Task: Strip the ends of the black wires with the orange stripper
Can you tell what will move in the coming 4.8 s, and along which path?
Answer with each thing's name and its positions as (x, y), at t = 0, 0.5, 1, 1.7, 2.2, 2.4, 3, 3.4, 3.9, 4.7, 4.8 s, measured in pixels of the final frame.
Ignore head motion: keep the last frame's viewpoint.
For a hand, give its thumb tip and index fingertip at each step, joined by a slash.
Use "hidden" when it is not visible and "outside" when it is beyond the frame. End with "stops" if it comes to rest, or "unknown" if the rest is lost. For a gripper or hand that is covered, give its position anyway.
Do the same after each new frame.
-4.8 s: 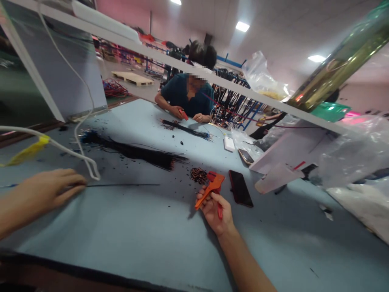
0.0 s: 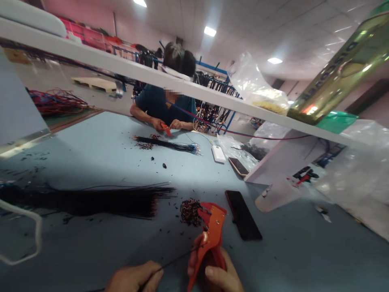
orange wire stripper: (211, 241) (214, 245) (224, 233) outside (226, 225) (241, 216) (233, 225) (232, 226) (233, 227) (241, 223) (240, 223)
single black wire with blue tip: hidden (101, 291) outside outside outside (99, 291) (83, 279) (82, 288) (83, 270) (131, 281) (130, 277)
right hand: (210, 270)/(198, 243) (211, 273)/(201, 247) (222, 254)/(214, 235) outside/(181, 280) (223, 245)/(228, 221) (236, 232)/(241, 214) (230, 245)/(234, 220) (230, 246)/(234, 221) (231, 249)/(235, 223) (236, 242)/(240, 218) (235, 242)/(238, 218)

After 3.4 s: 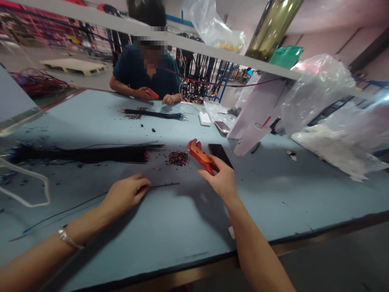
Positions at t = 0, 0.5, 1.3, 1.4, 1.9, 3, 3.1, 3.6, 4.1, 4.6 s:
orange wire stripper: (202, 158) (202, 158) (208, 155) (208, 155) (213, 152) (194, 167) (197, 166) (202, 163) (192, 168) (183, 175)
single black wire with blue tip: (98, 196) (97, 188) (133, 195) (132, 195) (134, 202) (116, 185) (116, 185) (108, 188) (101, 190) (83, 190)
left hand: (148, 185)/(150, 188) (141, 183)/(143, 186) (172, 188)/(172, 193) (171, 182)/(172, 186) (176, 188)/(177, 192) (158, 182)/(158, 183) (159, 182)/(159, 184) (155, 180)/(157, 180) (164, 189)/(168, 182) (159, 183)/(163, 183)
right hand: (200, 170)/(205, 156) (200, 170)/(204, 156) (203, 166)/(209, 154) (203, 166)/(208, 154) (207, 163)/(211, 153) (198, 177)/(187, 169) (199, 177)/(191, 168) (200, 174)/(194, 163) (189, 182)/(184, 169) (182, 189)/(175, 177)

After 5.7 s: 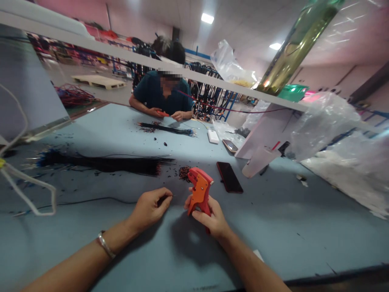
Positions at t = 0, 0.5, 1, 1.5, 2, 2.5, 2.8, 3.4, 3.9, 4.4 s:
orange wire stripper: (200, 193) (201, 193) (202, 192) (203, 191) (205, 193) (203, 193) (203, 193) (202, 194) (197, 196) (194, 200)
left hand: (171, 197)/(172, 201) (171, 195)/(173, 198) (170, 196)/(171, 199) (169, 197)/(171, 200) (169, 196)/(170, 198) (169, 196)/(170, 199) (169, 196)/(170, 199) (169, 195)/(170, 198) (164, 189)/(166, 191) (165, 188)/(168, 189)
right hand: (194, 212)/(189, 193) (195, 211)/(188, 193) (194, 212)/(189, 195) (194, 212)/(189, 197) (195, 207)/(192, 198) (195, 208)/(191, 200) (195, 209)/(191, 199) (195, 210)/(190, 200) (196, 219)/(187, 211) (194, 222)/(186, 212)

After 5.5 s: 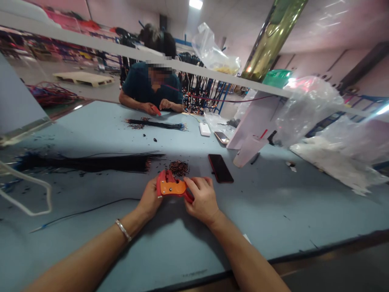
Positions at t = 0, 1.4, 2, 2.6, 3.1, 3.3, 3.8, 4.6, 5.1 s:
orange wire stripper: (176, 188) (179, 182) (179, 181) (178, 178) (212, 167) (205, 168) (204, 170) (193, 183) (192, 187)
single black wire with blue tip: (105, 205) (102, 205) (103, 205) (103, 205) (100, 207) (97, 208) (93, 211) (91, 209) (99, 202)
left hand: (176, 185)/(174, 183) (178, 180)/(174, 187) (178, 179)/(174, 185) (177, 177)/(174, 182) (172, 180)/(171, 182) (172, 182)/(173, 184) (171, 182)/(173, 182) (167, 178)/(169, 178) (166, 179)/(169, 180)
right hand: (187, 196)/(183, 179) (188, 191)/(188, 186) (186, 189)/(188, 187) (186, 187)/(187, 183) (202, 176)/(202, 173) (197, 180)/(197, 178) (195, 182)/(195, 179) (196, 196)/(189, 195) (194, 202)/(187, 201)

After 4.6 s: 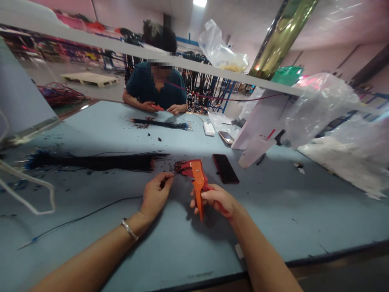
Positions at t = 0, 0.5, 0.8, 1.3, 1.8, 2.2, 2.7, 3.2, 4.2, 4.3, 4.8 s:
single black wire with blue tip: (99, 207) (107, 200) (109, 198) (108, 193) (109, 193) (109, 194) (110, 193) (109, 193) (112, 190) stops
left hand: (173, 178)/(174, 178) (171, 179)/(174, 180) (173, 180)/(175, 183) stops
right hand: (202, 196)/(194, 195) (200, 203)/(192, 201) (200, 205)/(192, 202) (199, 207)/(193, 205) (199, 207)/(194, 206) (198, 207)/(194, 207) stops

